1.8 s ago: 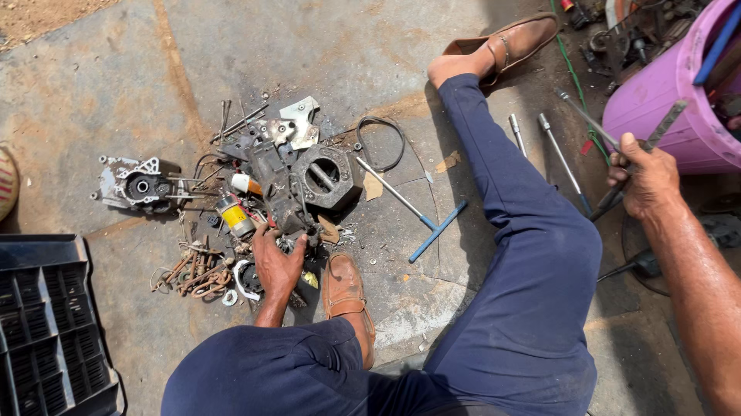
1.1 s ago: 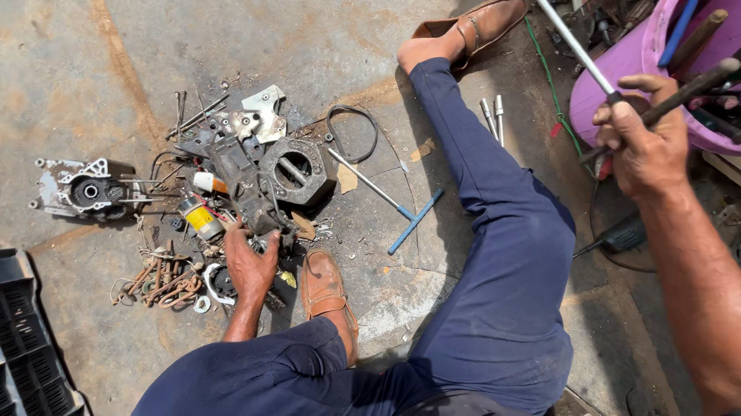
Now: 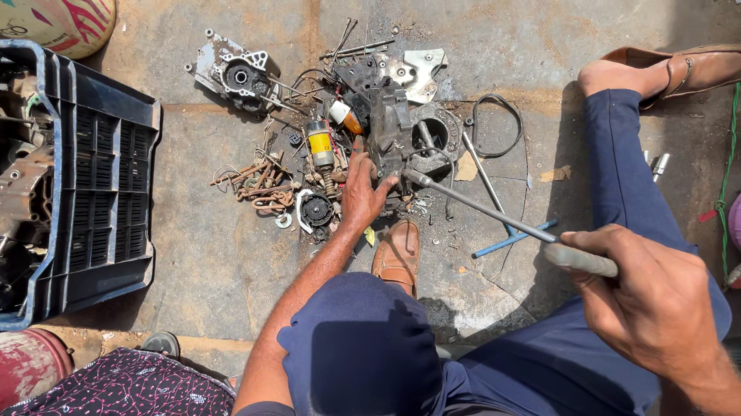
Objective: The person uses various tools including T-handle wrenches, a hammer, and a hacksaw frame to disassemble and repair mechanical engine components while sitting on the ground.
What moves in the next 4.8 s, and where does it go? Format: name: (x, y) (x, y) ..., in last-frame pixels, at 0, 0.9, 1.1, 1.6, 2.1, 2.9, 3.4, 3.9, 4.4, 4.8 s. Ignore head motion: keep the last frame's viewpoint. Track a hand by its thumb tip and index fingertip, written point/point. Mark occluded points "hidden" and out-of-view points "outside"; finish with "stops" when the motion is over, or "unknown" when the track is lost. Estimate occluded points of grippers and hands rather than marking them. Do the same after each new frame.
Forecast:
dark metal engine crankcase: (388, 125) (399, 127) (398, 128) (397, 127) (390, 136) (353, 144) (354, 137) (359, 144) (376, 143) (381, 138)
large T-wrench with dark handle: (504, 217) (481, 201) (476, 200) (480, 195) outside (653, 204) (681, 196) stops
left hand: (398, 177)/(373, 171) (414, 177)/(389, 166) (413, 178)/(389, 165) (411, 178)/(386, 170) (395, 184)/(372, 177) (361, 187)/(336, 171) (361, 190)/(343, 173) (361, 185)/(347, 176) (381, 183)/(364, 165) (390, 186)/(368, 159)
right hand: (567, 265)/(580, 246) (520, 227)/(542, 222) (516, 223)/(537, 218) (528, 221)/(544, 213) (679, 137)/(688, 132) (634, 264)/(646, 236) outside outside outside outside

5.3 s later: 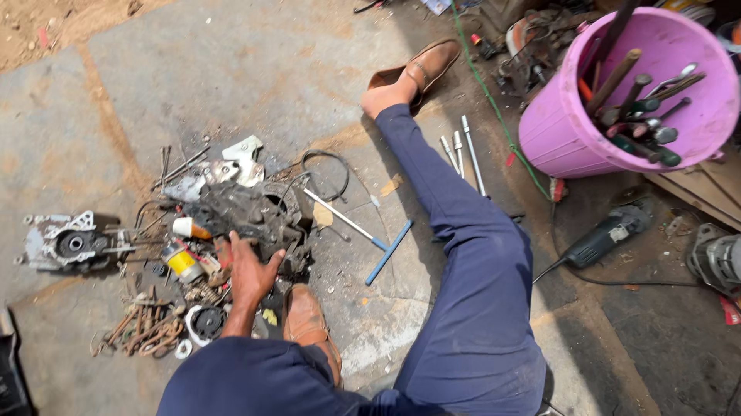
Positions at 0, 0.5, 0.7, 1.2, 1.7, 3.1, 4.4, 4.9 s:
dark metal engine crankcase: (252, 220) (261, 219) (262, 215) (264, 217) (264, 217) (258, 221) (257, 225) (267, 226)
T-wrench with bright blue handle: (524, 137) (426, 186) (377, 195) (376, 183) (377, 182) (444, 133) hidden (478, 158)
left hand: (282, 252)/(250, 240) (292, 263)/(270, 245) (294, 263)/(271, 243) (297, 270)/(275, 253) (298, 270)/(275, 254) (293, 274)/(275, 262) (209, 217)/(202, 179) (247, 266)/(241, 200)
right hand: (375, 75)/(378, 72) (502, 170)/(505, 164) (424, 168)/(420, 158) (416, 151)/(413, 143) (418, 148)/(415, 138) (513, 135)/(521, 119) (436, 161)/(430, 147) (317, 179)/(328, 172)

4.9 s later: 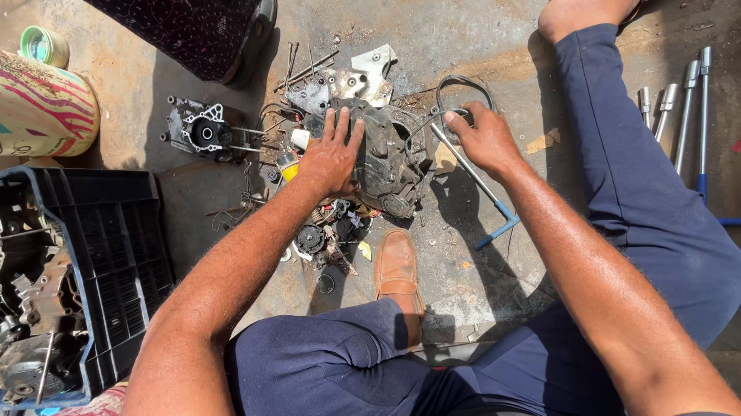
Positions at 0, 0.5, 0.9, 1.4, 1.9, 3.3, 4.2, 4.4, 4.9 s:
dark metal engine crankcase: (380, 156) (381, 156) (378, 153) (382, 156) (378, 155) (354, 152) (358, 126) (360, 120) (357, 120)
large T-wrench with dark handle: (685, 121) (685, 121) (685, 121) (685, 121) (685, 121) (685, 121) (685, 121) (685, 121) (681, 136)
left hand: (352, 192)/(360, 121) (352, 192)/(363, 120) (353, 186)/(362, 121) (358, 164)/(350, 105) (353, 169)/(342, 104) (342, 167)/(314, 101) (368, 192)/(363, 130) (363, 192)/(358, 133) (349, 202)/(350, 148)
right hand: (452, 114)/(465, 107) (457, 110)/(463, 114) (489, 146)/(508, 128) (426, 203)/(429, 181) (426, 197)/(427, 193) (395, 212)/(395, 191) (417, 199)/(419, 177) (509, 215)/(503, 187) (636, 220)/(641, 205)

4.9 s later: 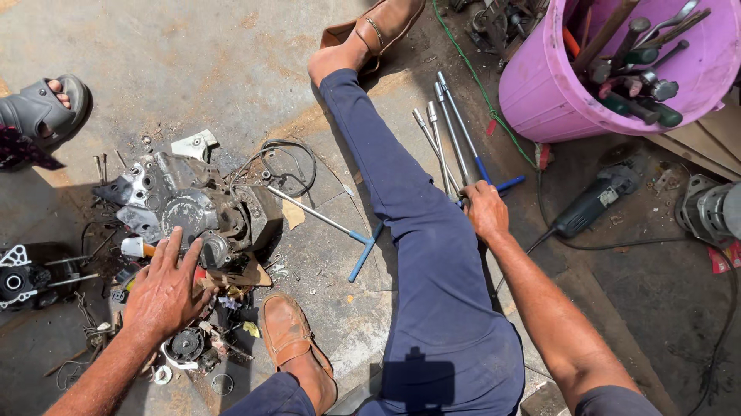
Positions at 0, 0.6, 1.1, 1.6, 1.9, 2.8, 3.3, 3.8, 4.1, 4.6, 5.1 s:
large T-wrench with dark handle: (453, 136) (455, 130) (465, 120) stops
T-wrench with grey-green handle: (438, 153) (438, 153) (438, 154) (441, 154) (439, 153) (380, 190) (339, 216) (328, 222) stops
left hand: (215, 288)/(196, 236) (193, 298)/(182, 256) (188, 301)/(174, 261) (187, 302)/(173, 263) (192, 304)/(178, 262) (207, 292)/(189, 259) (233, 295)/(215, 242) (238, 300)/(217, 244) stops
right hand: (465, 204)/(463, 192) (467, 183)/(463, 172) (473, 211)/(468, 201) (468, 188)/(479, 177) (451, 204)/(464, 197) unknown

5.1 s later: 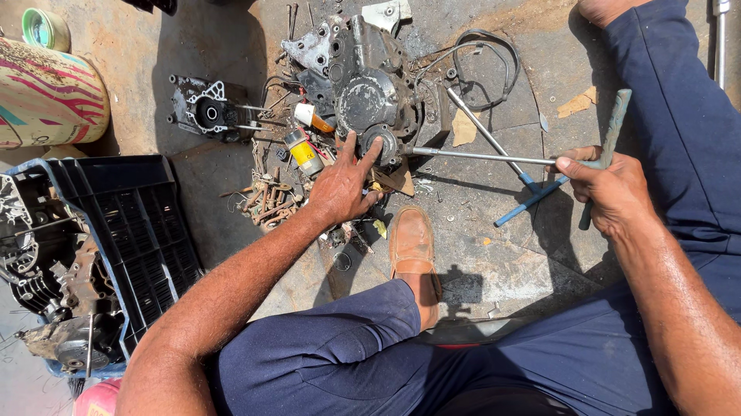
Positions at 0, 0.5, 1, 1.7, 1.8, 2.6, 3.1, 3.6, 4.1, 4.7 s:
T-wrench with grey-green handle: (509, 158) (507, 156) (504, 167) (495, 166) (496, 166) (491, 169) (480, 157) (478, 158) (492, 163) (500, 159)
left hand: (378, 199)/(377, 138) (373, 201)/(377, 136) (371, 204)/(379, 133) (358, 198)/(375, 128) (356, 198)/(375, 128) (394, 170)/(402, 107) (555, 235)/(576, 146) (549, 226)/(533, 163) (455, 148)/(458, 137) (463, 149)/(471, 140)
right hand: (561, 164)/(566, 162) (550, 168)/(560, 158) (548, 182)/(560, 172) (529, 182)/(539, 170) (527, 184)/(538, 173) (522, 192)/(533, 176) (561, 155)/(561, 142) (584, 148)/(570, 142) (572, 151)/(585, 138) (573, 142)/(598, 144)

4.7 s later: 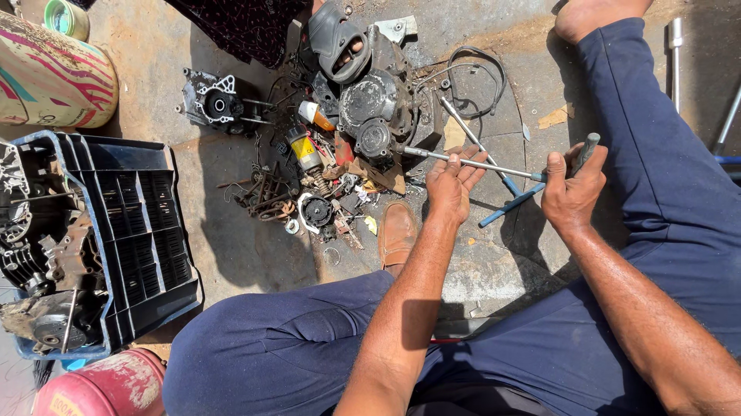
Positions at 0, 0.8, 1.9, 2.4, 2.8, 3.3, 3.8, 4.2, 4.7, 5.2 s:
T-wrench with bright blue handle: (729, 159) (729, 159) outside outside outside (521, 174) (499, 161) (491, 163) (517, 167) (582, 199)
T-wrench with grey-green handle: (486, 166) (487, 152) (694, 82) stops
left hand: (453, 156)/(461, 149) (449, 137)/(457, 129) (440, 147)/(439, 138) (448, 148)/(447, 139) (476, 151)/(477, 144) (458, 147)/(463, 138) (455, 157)/(459, 148) (450, 153)/(455, 146) (483, 148)/(480, 135) (577, 225)/(595, 205)
right hand: (552, 151)/(574, 154) (571, 141)/(591, 141) outside outside outside (609, 167)/(613, 163) (591, 169)/(593, 168) (583, 178)/(588, 178) (586, 176)/(592, 164) (553, 145)/(554, 129)

